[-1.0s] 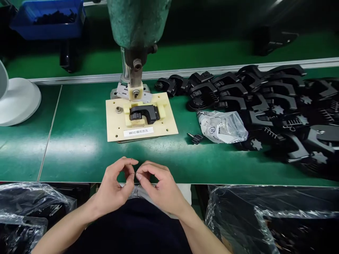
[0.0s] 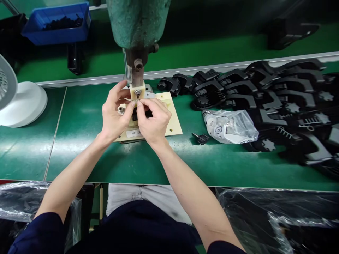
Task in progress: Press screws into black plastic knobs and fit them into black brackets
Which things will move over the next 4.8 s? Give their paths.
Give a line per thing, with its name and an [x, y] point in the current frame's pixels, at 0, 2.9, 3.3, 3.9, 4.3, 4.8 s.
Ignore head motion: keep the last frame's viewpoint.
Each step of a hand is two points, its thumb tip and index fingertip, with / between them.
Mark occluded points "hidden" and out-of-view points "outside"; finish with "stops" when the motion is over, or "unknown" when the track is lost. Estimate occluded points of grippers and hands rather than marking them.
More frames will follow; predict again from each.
left hand: [138, 102]/[128, 78] [99, 108]/[88, 88] [93, 113]/[93, 107] [90, 111]/[94, 109] stops
right hand: [140, 100]/[135, 105] [178, 184]/[172, 191] [226, 171]/[238, 138] [149, 123]/[149, 106] [149, 121]/[147, 106] [151, 124]/[147, 107]

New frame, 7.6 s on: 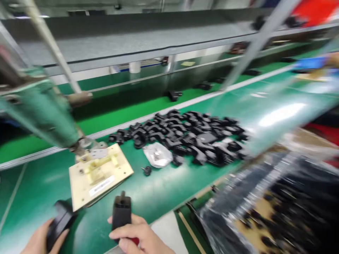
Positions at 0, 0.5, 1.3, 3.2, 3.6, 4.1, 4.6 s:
black plastic bracket with knob: [122, 214] [108, 225] [85, 243] [106, 209] [129, 134] hidden hidden
black plastic bracket: [60, 222] [66, 228] outside hidden hidden hidden hidden
left hand: [64, 226]/[58, 217] [64, 244]/[59, 221] [43, 245]/[55, 252] unknown

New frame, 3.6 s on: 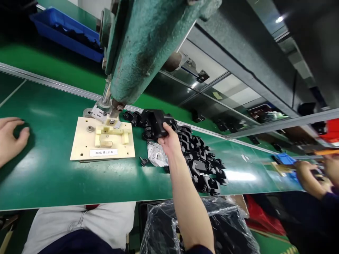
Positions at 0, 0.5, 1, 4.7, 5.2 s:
left hand: [32, 126]/[29, 122] [23, 112]/[20, 107] [23, 112]/[22, 107] unknown
right hand: [163, 119]/[162, 128] [146, 119]/[146, 120] [121, 137]/[115, 136] unknown

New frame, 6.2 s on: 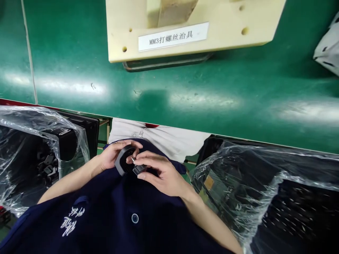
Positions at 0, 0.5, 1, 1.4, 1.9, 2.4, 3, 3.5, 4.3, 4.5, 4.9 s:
black plastic bracket: [124, 159] [122, 161] [120, 154] [137, 141] outside outside stops
small black knob with metal pin: [139, 168] [134, 164] [124, 154] [134, 153] outside outside stops
small metal screw: hidden hidden hidden hidden hidden hidden hidden outside [139, 115] [139, 115] [137, 113]
left hand: [132, 144]/[141, 148] [125, 139]/[137, 148] [132, 160]/[130, 138] [152, 154]/[132, 96] [118, 110]/[112, 88] [102, 81]/[102, 68] [101, 78]/[105, 74] [101, 78]/[105, 74] [139, 119]/[142, 104] [139, 117]/[137, 99] [139, 111]/[134, 97]
right hand: [137, 173]/[130, 164] [133, 169]/[126, 161] [129, 151]/[132, 139] [149, 151]/[141, 119] outside unknown

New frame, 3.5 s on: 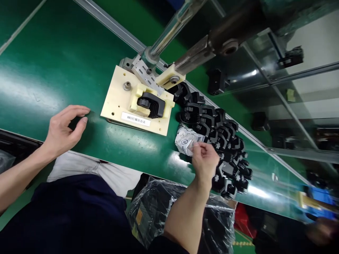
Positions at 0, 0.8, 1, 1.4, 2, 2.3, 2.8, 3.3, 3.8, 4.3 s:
small metal screw: [194, 145] [113, 157] [114, 157] [112, 156] [112, 159] [114, 163] [114, 168] [172, 108] [160, 83] [162, 83]
left hand: [86, 115]/[91, 113] [112, 159]/[117, 150] [112, 158]/[114, 145] [113, 153]/[111, 141] [111, 155]/[114, 144] [109, 162]/[120, 153] [108, 164]/[122, 162] [125, 98]/[137, 94] [156, 83]/[177, 57] [165, 82]/[182, 50]
right hand: [195, 141]/[194, 143] [117, 155]/[120, 144] [118, 155]/[124, 141] [117, 155]/[120, 142] [116, 156]/[113, 160] [117, 164]/[114, 166] [116, 170]/[113, 170] [175, 108]/[171, 109] [163, 86]/[157, 87] [166, 85]/[160, 89]

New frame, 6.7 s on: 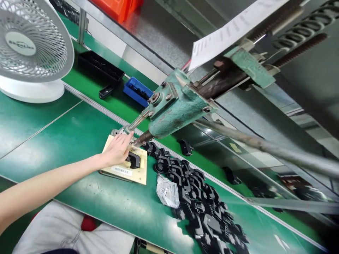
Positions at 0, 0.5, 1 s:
left hand: [126, 147]/[134, 130] [103, 131]/[108, 119] [87, 128]/[91, 125]

